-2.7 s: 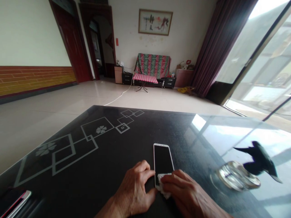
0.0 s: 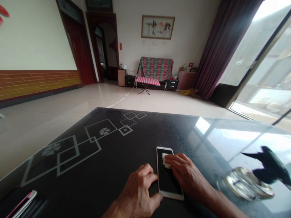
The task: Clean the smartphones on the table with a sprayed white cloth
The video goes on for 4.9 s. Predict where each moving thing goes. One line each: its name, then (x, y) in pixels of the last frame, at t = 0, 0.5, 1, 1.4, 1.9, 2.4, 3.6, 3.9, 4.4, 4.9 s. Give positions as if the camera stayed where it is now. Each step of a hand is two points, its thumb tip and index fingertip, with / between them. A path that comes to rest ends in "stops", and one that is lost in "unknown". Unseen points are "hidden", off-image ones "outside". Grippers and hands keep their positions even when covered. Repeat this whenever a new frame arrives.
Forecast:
white cloth: (166, 160) (163, 161) (161, 178) (159, 154) (160, 168) (160, 150) (162, 160) (164, 154) (167, 169) (165, 173)
right hand: (173, 165)/(162, 160) (171, 165)/(162, 166) (171, 181)/(163, 185) (164, 159)/(157, 156) (168, 171)/(160, 175) (167, 154)/(158, 150) (170, 166)/(162, 167) (170, 157)/(163, 157) (179, 174)/(173, 178) (177, 179)/(170, 184)

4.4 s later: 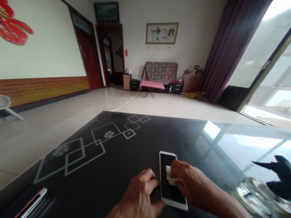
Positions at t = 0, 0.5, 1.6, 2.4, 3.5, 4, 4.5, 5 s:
white cloth: (170, 176) (168, 179) (167, 186) (168, 160) (172, 187) (170, 172) (171, 172) (169, 172)
right hand: (183, 182)/(177, 185) (181, 187)/(173, 191) (180, 192)/(172, 198) (177, 166)/(166, 162) (184, 195)/(173, 198) (180, 183)/(171, 184) (179, 180)/(174, 182) (179, 180)/(171, 177)

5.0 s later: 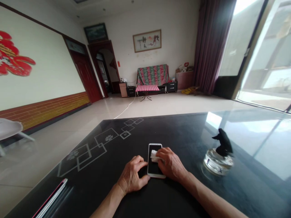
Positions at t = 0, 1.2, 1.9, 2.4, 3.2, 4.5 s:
white cloth: (154, 156) (156, 151) (154, 161) (157, 166) (155, 165) (154, 161)
right hand: (162, 159)/(156, 159) (161, 153)/(156, 152) (162, 166)/(157, 166) (165, 171)/(159, 170) (164, 169)/(157, 169) (162, 165)/(154, 165)

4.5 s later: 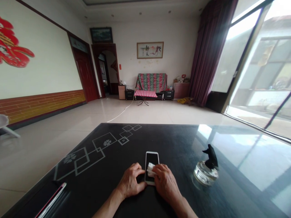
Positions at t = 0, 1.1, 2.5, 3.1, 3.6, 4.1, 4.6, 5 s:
white cloth: (151, 170) (152, 154) (146, 154) (147, 167) (148, 165) (147, 153) (149, 169) (149, 168)
right hand: (158, 174)/(151, 173) (157, 157)/(153, 156) (149, 154)/(146, 155) (150, 169)/(146, 168) (151, 167)/(147, 167) (150, 154)/(147, 154) (153, 171)/(148, 172) (153, 172)/(148, 171)

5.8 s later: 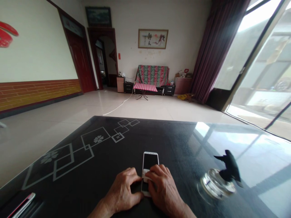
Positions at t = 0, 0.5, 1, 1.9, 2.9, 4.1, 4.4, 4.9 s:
white cloth: (145, 175) (146, 177) (153, 185) (144, 154) (147, 187) (144, 170) (145, 185) (148, 162)
left hand: (139, 192)/(143, 187) (139, 192)/(143, 186) (140, 192)/(144, 184) (143, 194)/(142, 184) (146, 194)/(144, 182) (144, 195)/(143, 184) stops
right hand: (151, 180)/(145, 179) (151, 181)/(146, 182) (159, 190)/(152, 190) (148, 155)/(144, 156) (151, 191)/(144, 189) (148, 173)/(143, 172) (151, 188)/(142, 186) (152, 165)/(148, 165)

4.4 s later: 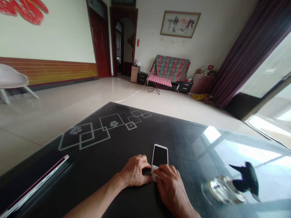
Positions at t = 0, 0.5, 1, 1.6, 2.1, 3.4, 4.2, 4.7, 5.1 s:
white cloth: (154, 173) (158, 155) (160, 149) (161, 173) (165, 149) (151, 164) (151, 167) (160, 163) (162, 160)
left hand: (152, 180)/(152, 171) (152, 181)/(151, 171) (152, 181)/(151, 171) (151, 179)/(151, 170) (151, 180)/(151, 170) (146, 162)/(150, 165) (145, 162)/(149, 165) (154, 180)/(152, 166) (162, 176)/(154, 164)
right hand: (159, 177)/(151, 173) (162, 158)/(157, 156) (163, 152)/(159, 149) (166, 178)/(160, 175) (169, 152)/(164, 151) (156, 168)/(150, 168) (156, 173)/(151, 173) (164, 166)/(158, 166) (166, 163)/(160, 163)

